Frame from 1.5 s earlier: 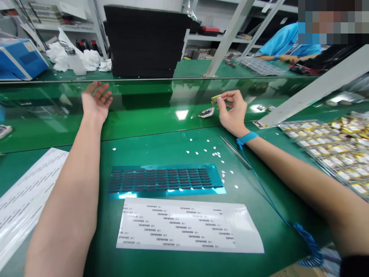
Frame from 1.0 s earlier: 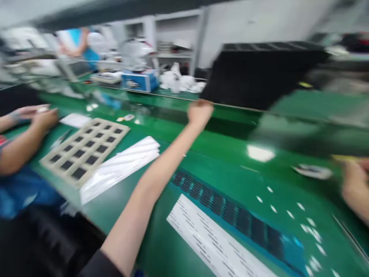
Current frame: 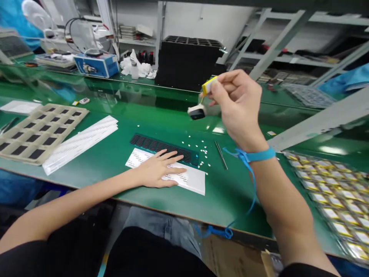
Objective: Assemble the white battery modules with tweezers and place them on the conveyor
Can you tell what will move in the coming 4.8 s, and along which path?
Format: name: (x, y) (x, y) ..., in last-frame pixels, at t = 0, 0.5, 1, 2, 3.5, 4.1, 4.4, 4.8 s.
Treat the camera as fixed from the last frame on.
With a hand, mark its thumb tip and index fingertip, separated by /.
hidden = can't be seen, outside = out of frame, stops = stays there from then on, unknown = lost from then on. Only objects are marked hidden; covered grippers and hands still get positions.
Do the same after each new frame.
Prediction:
white module with yellow battery: (197, 112) (169, 131) (161, 133) (156, 137) (156, 138) (157, 141) (158, 142) (156, 140)
left hand: (177, 186)/(187, 172) (162, 122)/(177, 146) (161, 128)/(165, 138) (161, 132)/(160, 144) (162, 133)/(162, 135) (164, 137)/(165, 138) (164, 139)/(163, 139) (162, 138)/(157, 137)
right hand: (210, 82)/(214, 87) (172, 118)/(172, 120) (167, 124)/(166, 128) (162, 135)/(161, 135) (165, 130)/(163, 131) (188, 121)/(191, 114) (171, 132)/(165, 132) (168, 133)/(167, 141)

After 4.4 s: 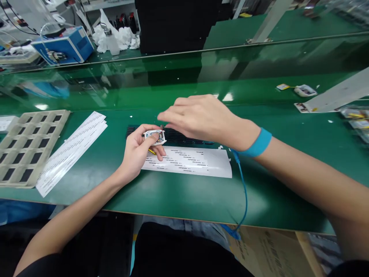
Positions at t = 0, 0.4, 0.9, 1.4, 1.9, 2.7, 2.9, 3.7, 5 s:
white module with yellow battery: (155, 137) (151, 135) (150, 135) (150, 135) (148, 134) (150, 136) (155, 136) (152, 138) (183, 166)
metal tweezers: (240, 124) (240, 124) (240, 124) (240, 124) (240, 124) (240, 124) (240, 124) (240, 124) (262, 129)
left hand: (163, 132)/(161, 131) (159, 131)/(152, 131) (156, 129)/(152, 130) (155, 129)/(152, 129) (154, 128)/(151, 129) (157, 130)/(153, 129) (161, 133)/(154, 130) (156, 131)/(153, 129) (180, 165)/(185, 166)
right hand: (170, 119)/(164, 119) (166, 122)/(167, 131) (165, 121)/(166, 128) (166, 127)/(162, 131) (166, 133)/(159, 135) (166, 128)/(158, 131) (163, 130)/(158, 130) (150, 127)/(159, 140) (256, 126)/(266, 127)

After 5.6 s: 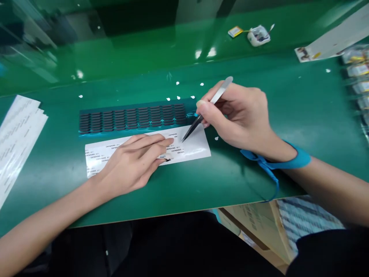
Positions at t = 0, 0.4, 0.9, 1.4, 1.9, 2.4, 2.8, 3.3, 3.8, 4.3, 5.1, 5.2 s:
white module with yellow battery: (165, 158) (166, 159) (164, 159) (159, 162) (185, 160) (184, 162) (185, 165) (183, 152) (207, 134) (204, 142) (215, 160) hidden
metal tweezers: (208, 109) (204, 107) (205, 107) (238, 87) (249, 126) (243, 125) (241, 123) (286, 87) (265, 91) (259, 96) (313, 92) (309, 105)
left hand: (160, 157)/(167, 150) (159, 156)/(164, 156) (158, 157)/(169, 155) (163, 162)/(178, 155) (197, 172)/(200, 149) (195, 174)/(197, 149) (190, 170)/(198, 150) (184, 155)/(198, 142) (179, 126)/(187, 125) (180, 132)/(185, 130) (185, 143)/(192, 142) (188, 139)/(196, 142)
right hand: (196, 105)/(199, 117) (189, 119)/(190, 126) (186, 120)/(190, 132) (215, 88)/(209, 108) (209, 129)/(204, 147) (205, 134)/(204, 149) (199, 130)/(198, 149) (220, 103)/(206, 116) (219, 105)/(212, 116) (214, 109)/(212, 118) (235, 92)/(224, 90) (229, 98)/(223, 91)

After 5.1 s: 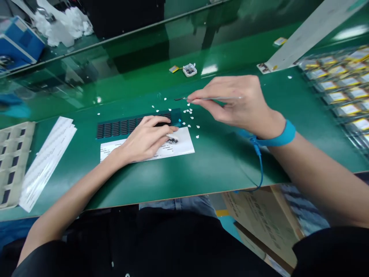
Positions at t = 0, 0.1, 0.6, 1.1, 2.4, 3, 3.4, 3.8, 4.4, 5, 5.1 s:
white module with yellow battery: (172, 139) (168, 141) (140, 122) (148, 127) (149, 125) (106, 88) (92, 99) stops
white module with yellow battery: (190, 70) (190, 70) (190, 70) (190, 70) (190, 70) (190, 70) (167, 79) (164, 78) (168, 146) (161, 150) (162, 150)
metal tweezers: (212, 99) (211, 105) (195, 154) (186, 158) (199, 158) (202, 138) (192, 140) (207, 108) (189, 143) (179, 157) (176, 156)
left hand: (170, 140)/(177, 140) (163, 132)/(172, 135) (147, 124)/(142, 125) (154, 131)/(142, 136) (158, 127)/(147, 132) (112, 88)/(105, 85) (165, 78)/(164, 81) (165, 79)/(166, 74) (171, 143)/(159, 140) (165, 143)/(161, 142) (166, 144)/(163, 143)
right hand: (195, 102)/(188, 102) (193, 106)/(184, 102) (175, 143)/(169, 145) (172, 146)/(164, 153) (176, 148)/(164, 149) (183, 129)/(176, 124) (183, 132)/(170, 131) (192, 108)/(182, 109) (180, 144)/(178, 145) (174, 147)/(169, 147) (175, 148)/(171, 149)

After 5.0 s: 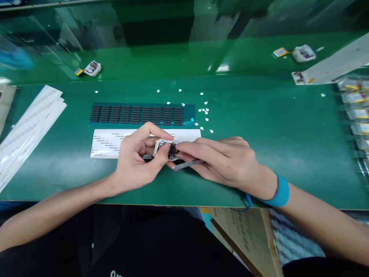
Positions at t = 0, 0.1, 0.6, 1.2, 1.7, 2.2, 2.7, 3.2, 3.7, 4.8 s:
white module with yellow battery: (167, 150) (168, 150) (166, 146) (170, 156) (171, 148) (167, 154) (167, 148) (167, 151) (170, 153) (165, 135)
metal tweezers: (189, 164) (184, 162) (190, 155) (199, 159) (246, 83) (191, 161) (196, 165) (182, 173) (198, 139) (219, 114)
left hand: (176, 145)/(171, 143) (176, 147)/(174, 144) (173, 140)/(172, 141) (178, 151)/(183, 151) (173, 142)/(174, 143) (178, 149)/(172, 144) (175, 148)/(169, 141) (171, 150)/(169, 153) (176, 154)/(172, 154) (169, 130)/(172, 133)
right hand: (185, 151)/(178, 150) (185, 152)/(179, 152) (193, 143)/(182, 147) (189, 145)/(178, 145) (245, 87)/(230, 65) (195, 143)/(180, 141) (189, 146)/(180, 145) (187, 153)/(176, 147) (174, 152)/(182, 150) (202, 109)/(193, 132)

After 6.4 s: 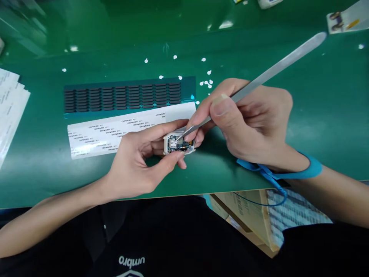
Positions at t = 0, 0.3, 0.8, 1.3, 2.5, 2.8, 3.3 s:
white module with yellow battery: (179, 143) (181, 145) (183, 146) (182, 143) (147, 109) (129, 83) (144, 106)
metal tweezers: (245, 90) (246, 91) (254, 88) hidden (253, 82) (233, 144) (209, 162)
left hand: (186, 157)/(200, 127) (188, 158)/(207, 128) (191, 159)/(208, 136) (181, 144)/(194, 132) (143, 105)/(158, 92) (131, 85)/(127, 86) (150, 112)/(130, 123)
right hand: (202, 105)/(195, 138) (202, 108)/(197, 137) (202, 105)/(203, 138) (274, 43)/(225, 76) (217, 77)/(204, 59) (197, 130)/(172, 135) (176, 141)/(169, 141)

